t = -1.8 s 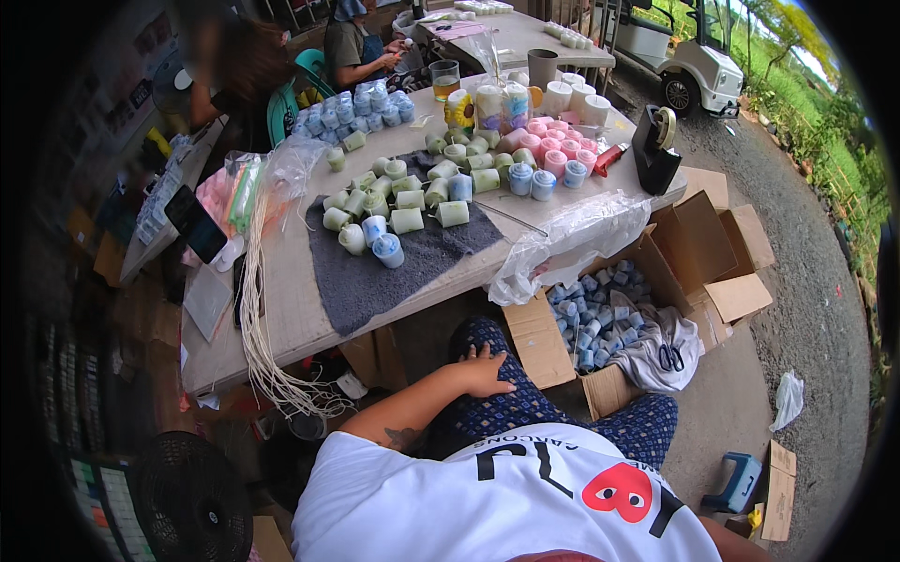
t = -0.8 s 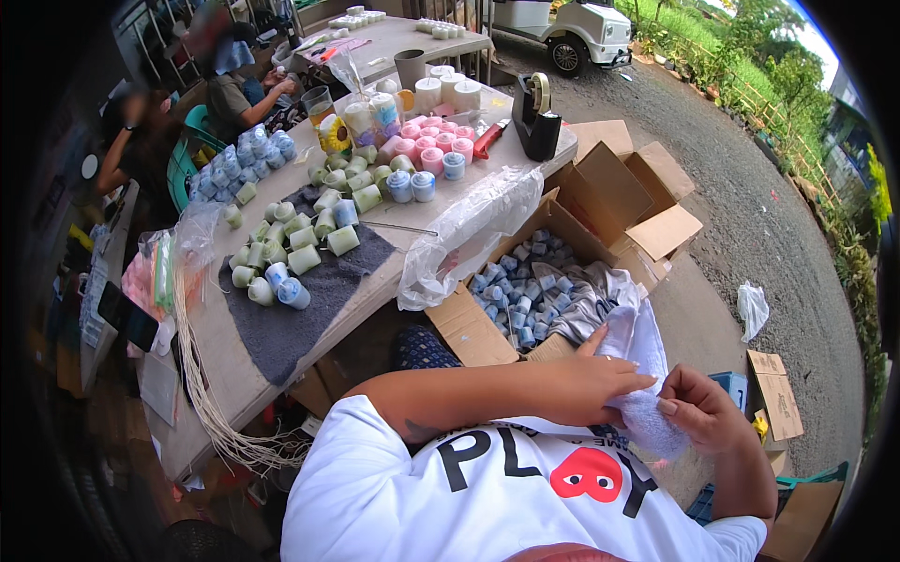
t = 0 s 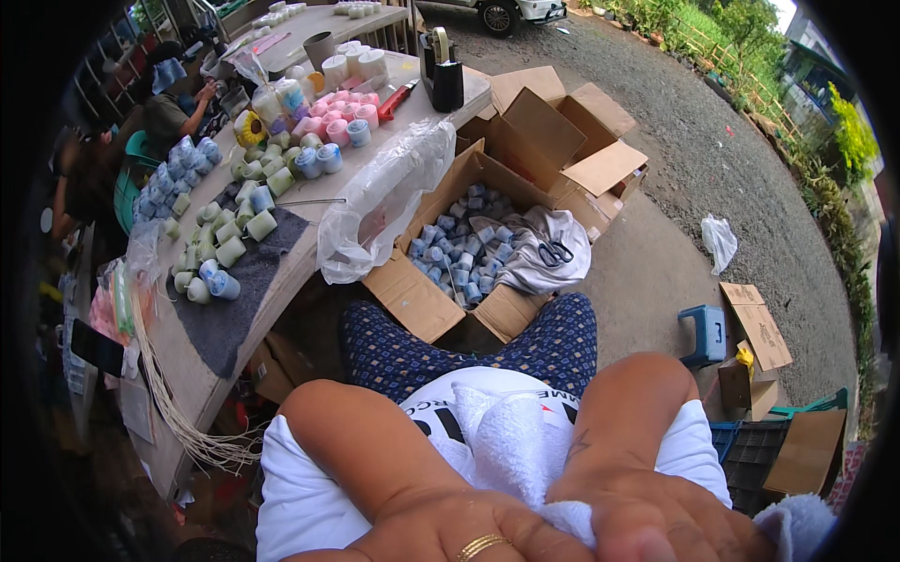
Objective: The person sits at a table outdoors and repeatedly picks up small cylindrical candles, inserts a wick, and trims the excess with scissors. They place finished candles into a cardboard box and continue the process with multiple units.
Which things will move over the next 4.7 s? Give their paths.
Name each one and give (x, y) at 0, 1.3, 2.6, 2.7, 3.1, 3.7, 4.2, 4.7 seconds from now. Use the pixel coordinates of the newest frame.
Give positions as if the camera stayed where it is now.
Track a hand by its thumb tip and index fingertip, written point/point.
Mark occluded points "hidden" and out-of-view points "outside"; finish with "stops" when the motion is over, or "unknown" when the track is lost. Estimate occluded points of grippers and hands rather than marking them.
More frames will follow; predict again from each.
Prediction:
white towel: (509, 443) (501, 426) (651, 497) hidden hidden hidden hidden hidden
left hand: outside outside (342, 456)/(404, 427) outside (259, 502)/(277, 514) unknown
right hand: outside outside (602, 411)/(607, 385) (544, 343)/(548, 325) (466, 340)/(466, 334) (496, 319)/(497, 320) (496, 314)/(498, 317) (472, 298)/(477, 291)

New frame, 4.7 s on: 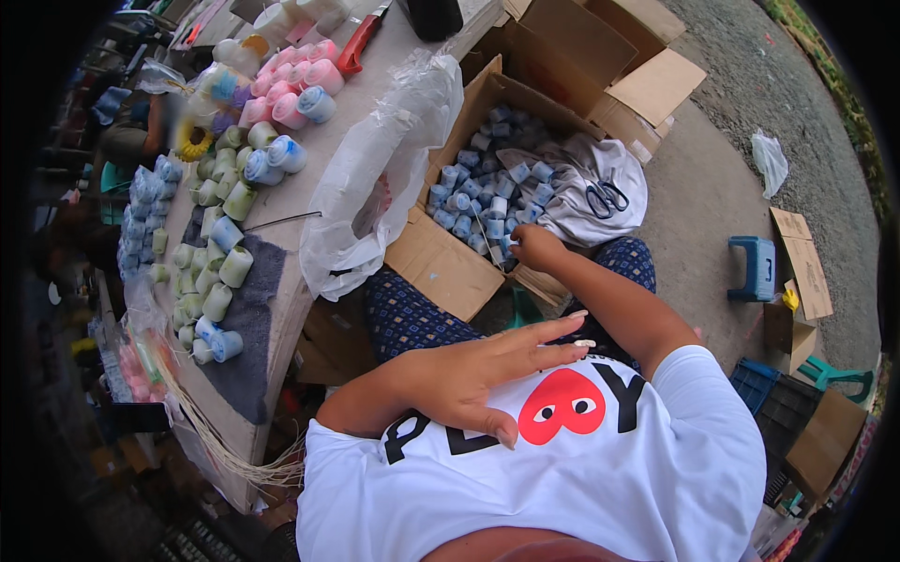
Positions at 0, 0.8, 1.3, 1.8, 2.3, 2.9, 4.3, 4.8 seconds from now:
blue-handled scissors: (600, 194) (600, 194) (600, 194) (600, 194) (600, 194) (600, 194) (606, 206) (535, 305)
string of blue candles on a wick: hidden hidden hidden (523, 176) (536, 190) (503, 208) (512, 245) (475, 240)
small blue candle: hidden hidden hidden (545, 175) (513, 213) (535, 94) (476, 272) (421, 271)
right hand: (510, 250)/(515, 238) (512, 260)/(511, 239) (509, 255)/(508, 237) (540, 168)/(542, 152) (497, 216)/(504, 199) (531, 93)/(505, 47) (604, 216)/(610, 207) (533, 314)/(538, 321)

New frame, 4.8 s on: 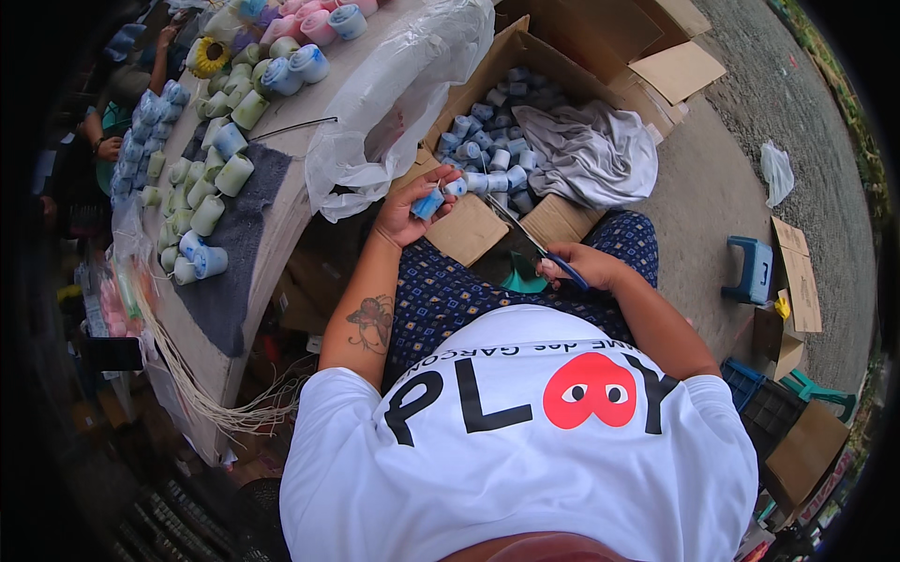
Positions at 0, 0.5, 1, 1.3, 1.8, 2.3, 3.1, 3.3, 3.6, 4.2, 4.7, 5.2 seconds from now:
blue-handled scissors: (543, 251) (506, 243) (521, 228) (546, 195) (556, 208) (640, 91) (736, 13) (795, 46) (765, 87) (650, 94) (594, 150) (621, 187)
string of blue candles on a wick: (485, 183) (499, 195) (499, 192) (492, 179) (520, 195) (546, 148) (584, 245) (585, 243) (555, 229) (541, 206) (515, 219) (519, 222)
small blue candle: (427, 204) (436, 229) (440, 231) (498, 233) (446, 234) (304, 254) (159, 286) stops
small blue candle: hidden hidden hidden hidden hidden (559, 131) (561, 191) (566, 190) (514, 185) (478, 197) (439, 247) (490, 233)
left hand: (428, 185)/(449, 167) (439, 214)/(469, 195) (450, 217)/(473, 198) (510, 227)/(529, 215) (456, 247)/(470, 202) (151, 262)/(126, 268) (577, 218)/(574, 157) (574, 218)/(574, 181) (516, 201)/(522, 173) (454, 148)/(478, 152) (436, 197)/(451, 194) (489, 212)/(502, 212)
right hand: (539, 263)/(542, 273) (501, 248)/(511, 266) (511, 241)/(525, 251) (534, 218)/(528, 191) (534, 217)/(538, 211) (584, 111)/(587, 103) outside outside (700, 83)/(690, 63) (623, 110)/(635, 121) (594, 162)/(600, 144) (550, 126)/(519, 107)

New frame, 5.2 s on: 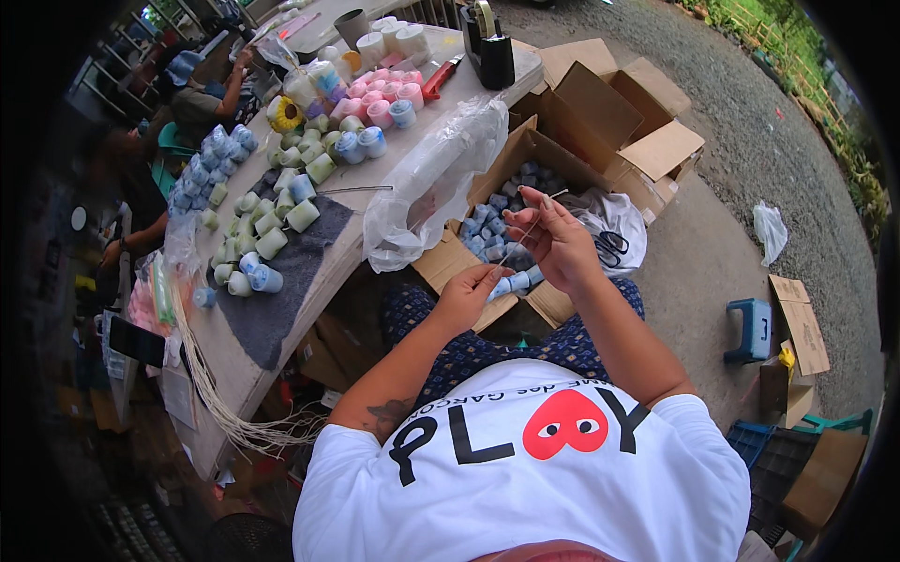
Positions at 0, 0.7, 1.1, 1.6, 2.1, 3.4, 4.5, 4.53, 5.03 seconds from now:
left hand: (500, 272)/(510, 274) (514, 258)/(513, 257) (529, 277)/(532, 274) (524, 259)/(522, 257) (520, 258)/(523, 259) (510, 245)/(525, 243) (528, 263)/(519, 270) (528, 263)/(519, 270) (524, 249)/(512, 260)
right hand: (544, 200)/(523, 188) (530, 263)/(527, 257) (549, 261)/(543, 253) (549, 264)/(547, 259) (540, 261)/(536, 264) (522, 267)/(526, 260) (533, 282)/(529, 280) (534, 281)/(532, 277) (541, 270)/(543, 262)

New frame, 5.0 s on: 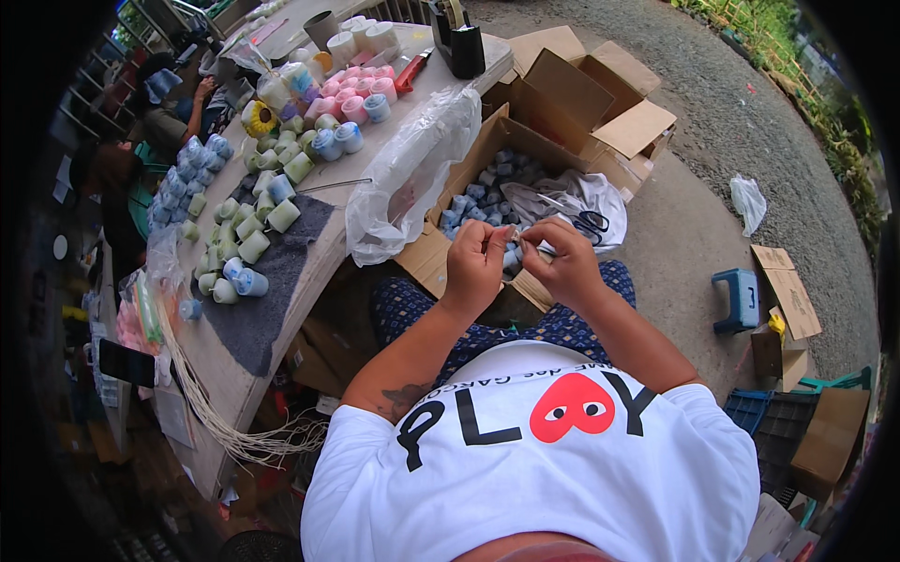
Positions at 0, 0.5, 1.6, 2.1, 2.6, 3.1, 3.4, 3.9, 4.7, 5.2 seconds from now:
blue-handled scissors: (582, 221) (582, 221) (582, 221) (582, 221) (582, 221) (576, 221) (582, 213) (587, 199) (654, 195) (607, 193)
string of blue candles on a wick: (513, 256) (514, 259) (503, 261) (507, 249) (525, 241) (524, 224) (521, 231) (517, 253) (520, 245) (514, 249)
small blue candle: hidden hidden (487, 264) (492, 261) (511, 222) (501, 226) (498, 226) (500, 230) (499, 225) (496, 220)
left hand: (508, 230)/(497, 242) (516, 240)/(510, 247) (500, 221)/(504, 231) (479, 209)/(490, 218) (508, 260)/(510, 197) (517, 242)/(512, 212) (516, 241)/(510, 211) (516, 237)/(500, 212) stops
right hand: (526, 248)/(528, 240) (520, 258)/(516, 242) (493, 272)/(491, 237) (478, 280)/(474, 243) (499, 248)/(513, 185) (586, 231)/(587, 216) (587, 224)/(587, 208) (560, 220)/(576, 173) (555, 219)/(575, 167) (541, 217)/(563, 166)

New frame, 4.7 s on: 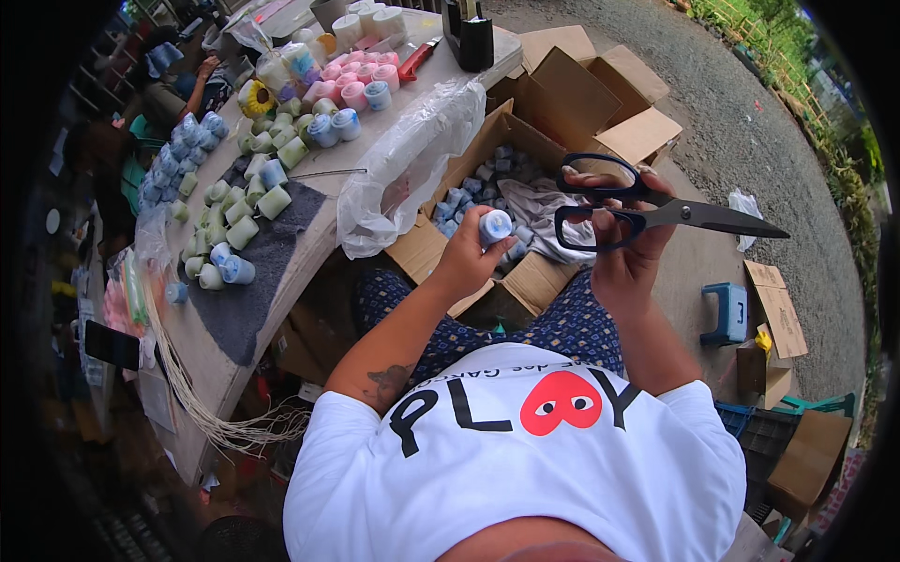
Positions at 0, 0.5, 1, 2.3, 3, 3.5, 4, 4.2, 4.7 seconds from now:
blue-handled scissors: (658, 212) (609, 205) (605, 176) (544, 232) (477, 255) (526, 221) (465, 163) (450, 86) (580, 227)
string of blue candles on a wick: (515, 247) (508, 251) (503, 255) (496, 258) (489, 243) (488, 270) (486, 267) (490, 268) (480, 260)
small blue candle: (495, 226) (492, 220) (486, 220) (441, 204) (432, 208) (466, 229) (427, 176) (308, 97) hidden
left hand: (512, 242)/(498, 216) (508, 241)/(495, 216) (505, 236)/(491, 215) (448, 202)/(461, 197) (415, 200)/(445, 194) (462, 223)/(478, 214) (448, 240)/(467, 245) (469, 251)/(477, 256) (455, 287)/(442, 286)
right hand: (554, 228)/(580, 177) (540, 225)/(568, 175) (569, 197)/(589, 153) (537, 259)/(526, 228) (481, 255)/(471, 272) (503, 248)/(515, 218) (439, 180)/(447, 166) (439, 104)/(443, 87) (582, 240)/(588, 225)

